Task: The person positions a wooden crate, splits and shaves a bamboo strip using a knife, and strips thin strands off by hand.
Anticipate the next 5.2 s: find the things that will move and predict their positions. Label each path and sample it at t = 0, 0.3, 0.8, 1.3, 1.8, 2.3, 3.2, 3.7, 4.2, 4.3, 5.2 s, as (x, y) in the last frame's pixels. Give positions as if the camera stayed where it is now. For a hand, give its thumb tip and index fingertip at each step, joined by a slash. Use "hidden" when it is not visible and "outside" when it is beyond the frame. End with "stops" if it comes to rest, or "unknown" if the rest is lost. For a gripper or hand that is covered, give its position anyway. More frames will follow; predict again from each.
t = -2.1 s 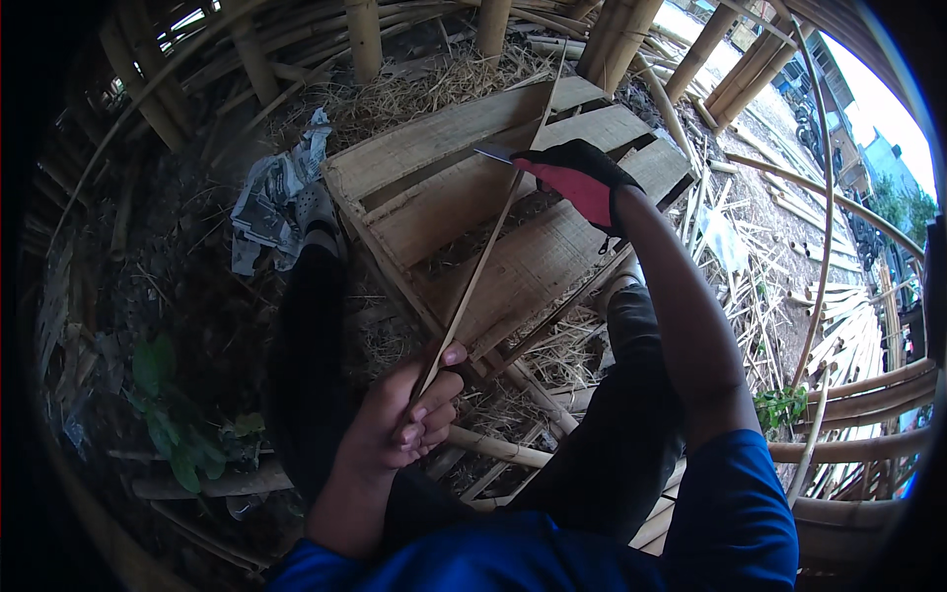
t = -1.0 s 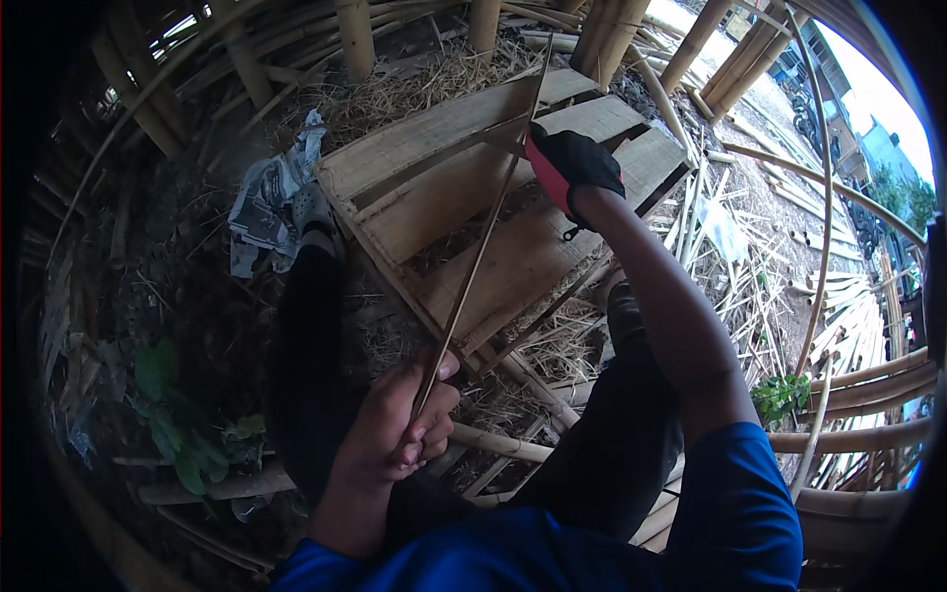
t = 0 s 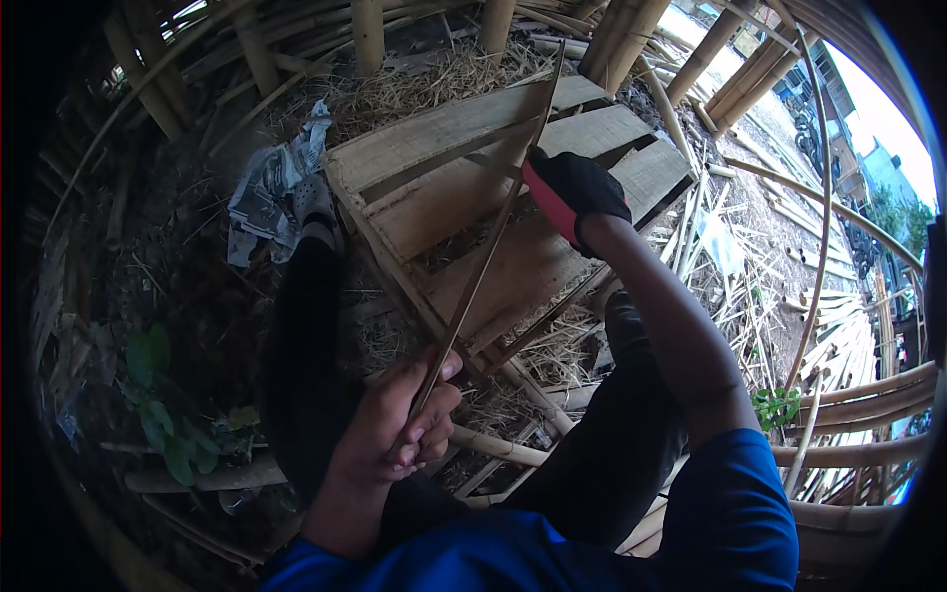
dark knife: (500, 167) (495, 164) (518, 153) (504, 164) (515, 149) (512, 152) (480, 175) (503, 156) (506, 167) (482, 186) (503, 169)
right hand: (537, 147)/(550, 183) (528, 136)/(546, 171) (544, 129)/(560, 168) (541, 139)/(553, 177) (544, 126)/(559, 161) (538, 131)/(552, 166) (520, 147)/(537, 178) (542, 135)/(550, 171) (542, 144)/(554, 183) (526, 158)/(541, 195) (544, 149)/(553, 188)

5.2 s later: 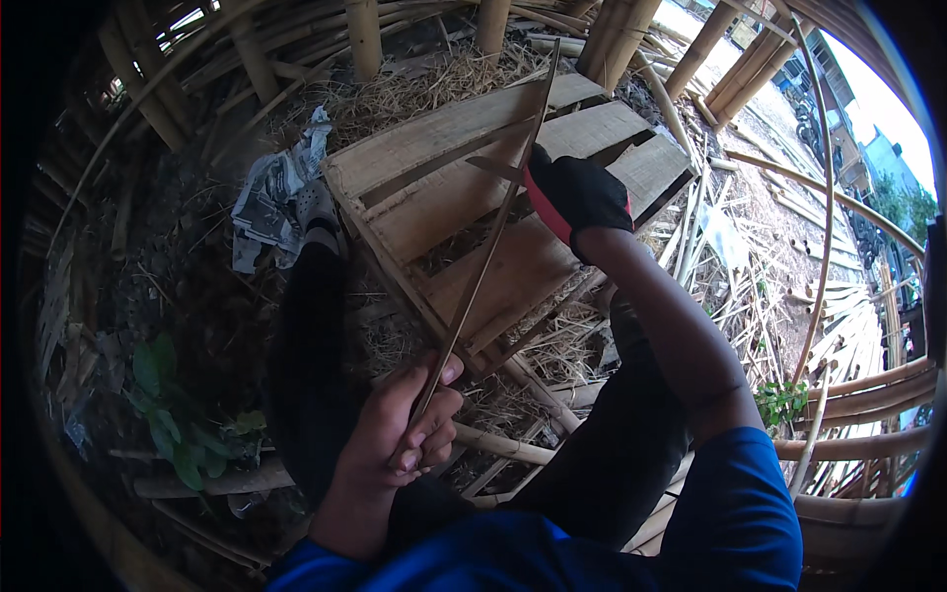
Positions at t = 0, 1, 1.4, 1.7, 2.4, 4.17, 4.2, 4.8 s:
dark knife: (502, 170) (461, 207) (499, 163) (491, 180) (472, 198) (493, 329) (484, 356) (482, 361)
left hand: (422, 356)/(444, 374) (430, 355)/(444, 363) (425, 345)/(438, 361) (424, 352)/(440, 371) (421, 349)/(437, 368) (478, 375)/(512, 392) (479, 376)/(511, 392) (476, 367)/(507, 392)
right hand: (541, 149)/(552, 188) (497, 170)/(522, 206) (534, 135)/(550, 177) (528, 157)/(544, 192) (512, 165)/(531, 204) (526, 314)/(532, 282) (524, 326)/(531, 294) (520, 331)/(525, 316)

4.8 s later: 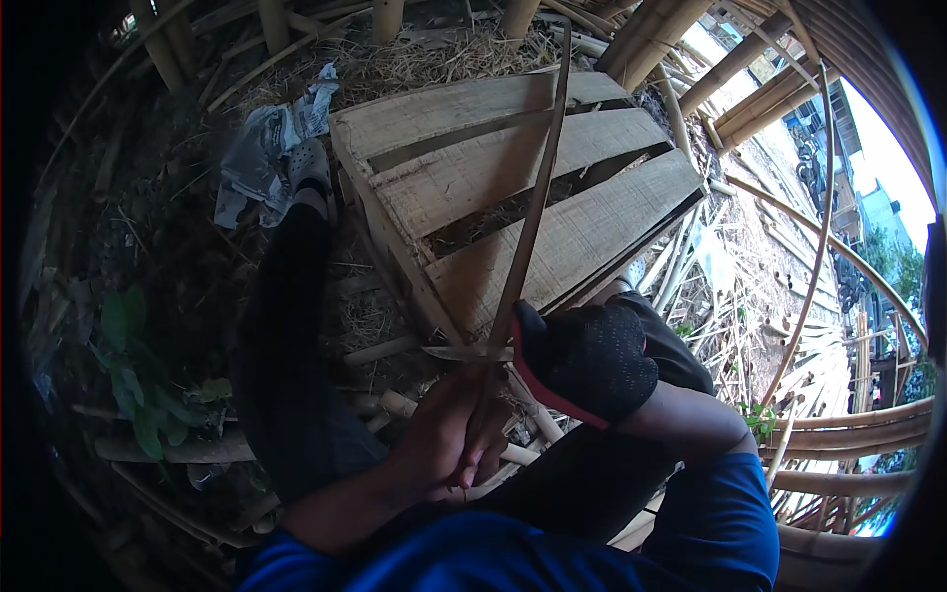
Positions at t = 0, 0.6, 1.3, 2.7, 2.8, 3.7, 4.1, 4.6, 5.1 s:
long bamboo strip: (531, 226) (518, 221) (505, 222) (508, 212) (504, 209) (522, 194) (512, 171) (544, 174) (544, 174)
dark knife: (479, 354) (471, 346) (467, 333) (481, 302) (475, 297) (497, 251) (587, 106) (765, 258) hidden
left hand: (475, 360)/(505, 391) (464, 352)/(496, 375) (446, 362)/(474, 391) (448, 355)/(473, 387) (439, 346)/(465, 378) (449, 354)/(486, 350) (403, 275)/(418, 248) (385, 366)/(381, 281) (621, 381)/(625, 361)
right hand: (525, 328)/(530, 312) (512, 315)/(516, 308) (506, 298)/(506, 284) (512, 255)/(535, 283) (508, 251)/(532, 281) (539, 275)/(523, 254) (602, 146)/(600, 134) (764, 272)/(754, 267) (626, 335)/(622, 342)

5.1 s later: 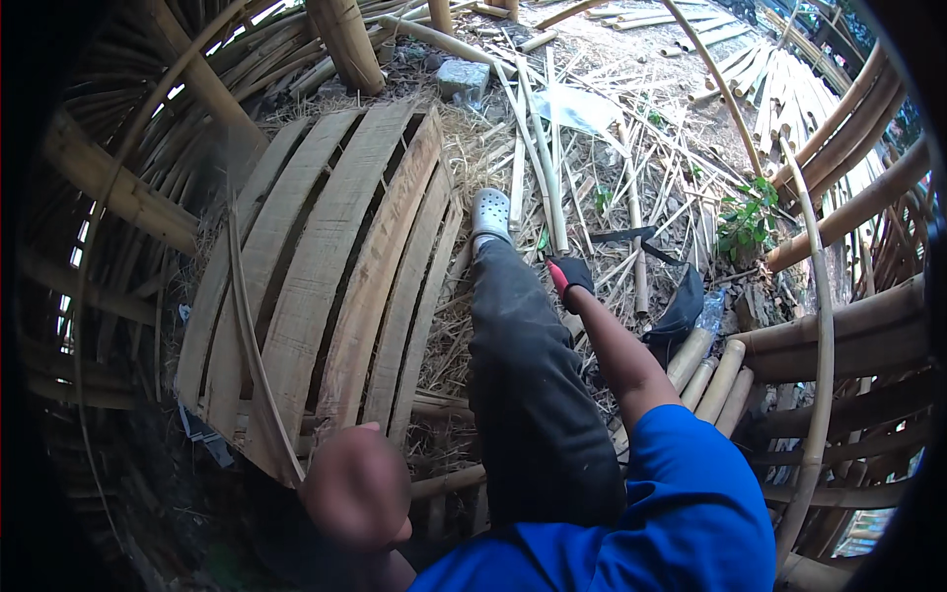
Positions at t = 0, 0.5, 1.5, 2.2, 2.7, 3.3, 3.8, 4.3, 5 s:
green knife handle: (543, 241) (543, 241) hidden (306, 455) (346, 504) (303, 431) (297, 330) (285, 336) (255, 351)
steel knife blade: hidden (550, 207) hidden (237, 423) (295, 388) (219, 471) (293, 384) (272, 395) (388, 422)
left hand: (369, 451)/(367, 425) (394, 398)/(386, 376) (364, 446)/(354, 414) (190, 473)/(209, 450) (247, 476)/(286, 467) (181, 517)/(171, 483) (237, 459)/(242, 437) (234, 464)/(239, 444) (320, 522)/(315, 503)
right hand: (549, 257)/(556, 263) (553, 235)/(552, 240) (507, 182)/(506, 192) (315, 154)/(328, 180) (535, 197)/(555, 206) (274, 492)/(292, 471) (289, 354)/(268, 330) (293, 279)/(305, 267) (465, 342)/(471, 331)

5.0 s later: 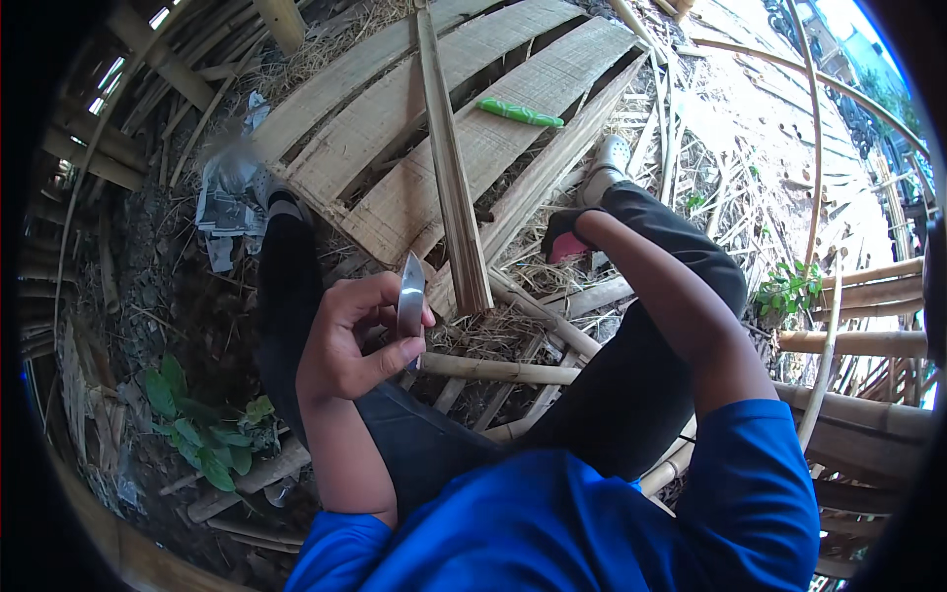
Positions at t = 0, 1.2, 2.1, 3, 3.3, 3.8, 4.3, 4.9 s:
steel knife blade: (411, 296) (397, 305) (339, 200) hidden hidden hidden hidden hidden
thin bamboo strands: hidden hidden (441, 85) (309, 249) (310, 234) (331, 233) (340, 215) (324, 263)
left hand: (418, 340)/(418, 316) (418, 346)/(417, 331) (395, 204)/(387, 174) (313, 231)/(325, 241) (315, 235)/(320, 231) (370, 242)/(374, 235) (368, 246)/(375, 240) (340, 250)/(345, 247)
right hand: (554, 248)/(557, 244) (522, 256)/(526, 255) (512, 149)/(497, 157) (435, 201)/(402, 178) (435, 244)/(400, 233) (441, 222)/(377, 196) (392, 183)/(377, 164) (421, 259)/(376, 251)

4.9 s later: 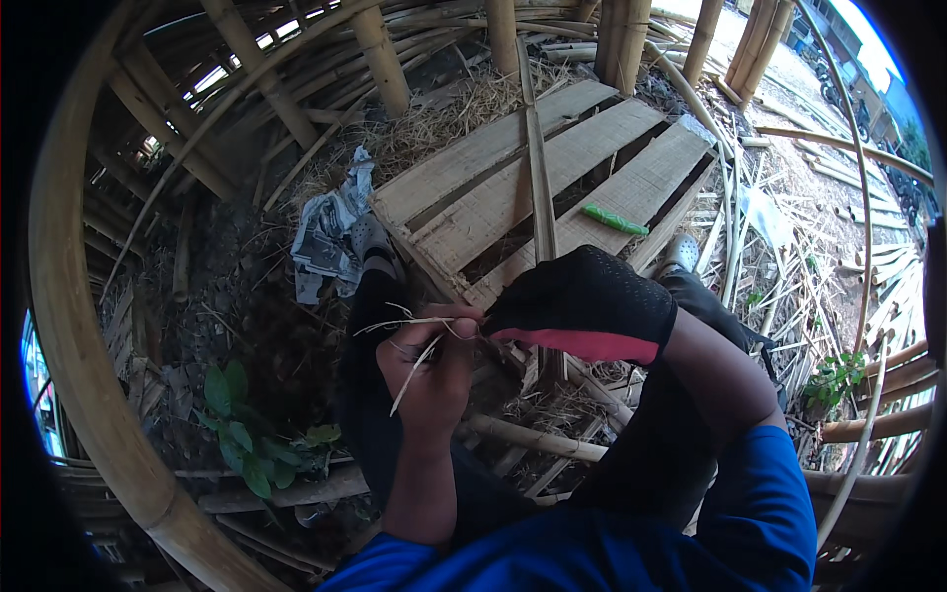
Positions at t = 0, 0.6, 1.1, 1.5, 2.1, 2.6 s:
thin bamboo strands: (451, 321) (492, 323) (598, 214) (535, 234) (456, 309) (485, 269)
left hand: (467, 314)/(469, 312) (509, 352)/(513, 349) (515, 446)/(560, 426) (502, 477)/(536, 424) (448, 303)/(442, 290) (271, 318)/(266, 319)
right hand: (533, 332)/(499, 320) (529, 300)/(507, 267) (620, 160)/(590, 148) (561, 279)/(523, 266) (529, 326)/(503, 311) (535, 291)/(506, 281)

